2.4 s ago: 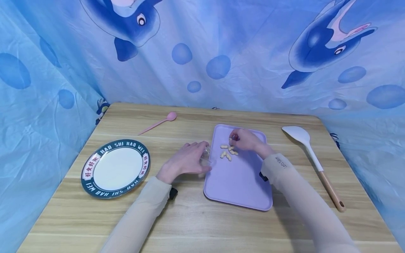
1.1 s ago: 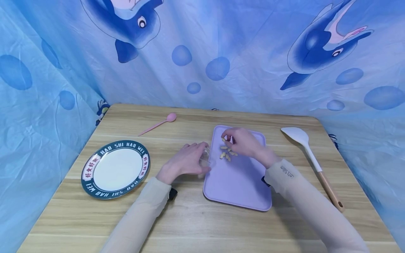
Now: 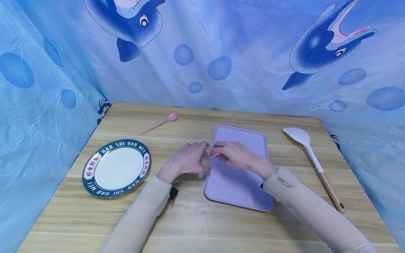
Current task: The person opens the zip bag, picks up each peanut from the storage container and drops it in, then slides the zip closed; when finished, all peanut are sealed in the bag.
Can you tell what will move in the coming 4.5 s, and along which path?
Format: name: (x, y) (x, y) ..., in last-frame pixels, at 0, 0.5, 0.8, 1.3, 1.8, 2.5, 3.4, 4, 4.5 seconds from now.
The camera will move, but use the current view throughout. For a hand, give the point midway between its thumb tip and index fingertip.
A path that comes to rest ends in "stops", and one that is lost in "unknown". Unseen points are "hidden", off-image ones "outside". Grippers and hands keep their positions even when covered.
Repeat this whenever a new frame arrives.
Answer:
peanut in shell: (231, 149) (231, 149) (231, 149) (231, 149) (231, 149) (231, 148) (232, 147) (221, 148) hidden
right hand: (211, 158) (211, 159) (215, 156) (228, 145) (232, 144) (230, 149) (231, 148) (219, 149) (213, 157)

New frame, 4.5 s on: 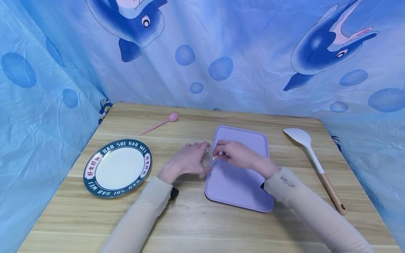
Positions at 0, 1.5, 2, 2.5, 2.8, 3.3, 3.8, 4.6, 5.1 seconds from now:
peanut in shell: (235, 154) (235, 154) (235, 154) (235, 154) (235, 154) (234, 153) (235, 153) (223, 150) (214, 158)
right hand: (214, 158) (214, 157) (224, 148) (232, 151) (231, 155) (232, 156) (232, 155) (221, 152) (212, 159)

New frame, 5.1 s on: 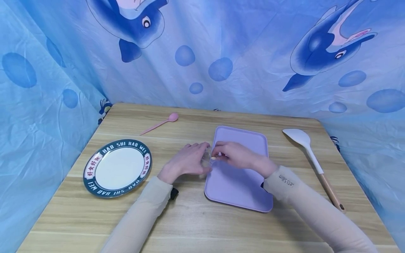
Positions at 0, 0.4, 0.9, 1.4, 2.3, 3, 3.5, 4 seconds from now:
right hand: (212, 159) (211, 161) (210, 161) (213, 156) (223, 148) (223, 150) (224, 150) (222, 147)

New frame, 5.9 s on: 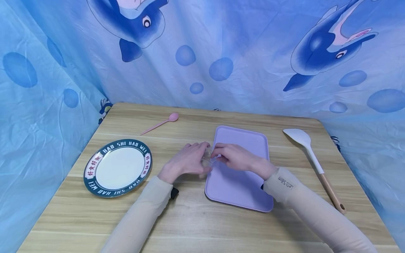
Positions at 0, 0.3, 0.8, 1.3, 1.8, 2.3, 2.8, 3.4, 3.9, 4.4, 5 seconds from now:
peanut in shell: (230, 158) (230, 158) (230, 158) (229, 158) (229, 157) (230, 156) (232, 152) (224, 147) (215, 153) hidden hidden
right hand: (212, 160) (213, 160) (223, 153) (226, 158) (226, 159) (227, 159) (229, 154) (221, 149) (212, 158) stops

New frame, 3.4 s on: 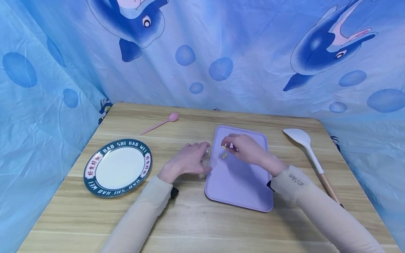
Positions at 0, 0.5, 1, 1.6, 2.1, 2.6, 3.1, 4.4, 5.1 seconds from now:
peanut in shell: (224, 147) (215, 153) hidden hidden hidden hidden hidden hidden hidden
peanut in shell: (224, 156) (224, 156) (224, 156) (224, 156) (224, 156) (224, 156) (223, 155) (223, 150) (215, 155)
right hand: (221, 149) (212, 158) (211, 160) (211, 160) (217, 152) (219, 152) (218, 158) (219, 152) (210, 159)

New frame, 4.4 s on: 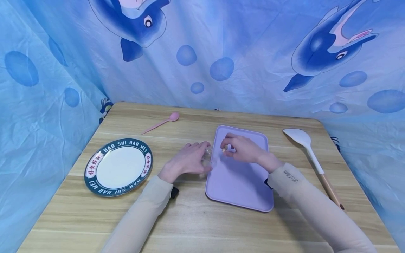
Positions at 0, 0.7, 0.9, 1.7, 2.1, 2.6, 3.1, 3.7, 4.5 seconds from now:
clear zip bag: (206, 161) (206, 161) (206, 161) (206, 161) (206, 160) (205, 160) (205, 161) (206, 162) (196, 165)
peanut in shell: (224, 150) (215, 155) (214, 156) hidden hidden hidden hidden hidden hidden
right hand: (219, 152) (210, 159) (210, 159) (209, 160) (210, 160) (208, 160) (206, 163) (207, 166) (208, 160)

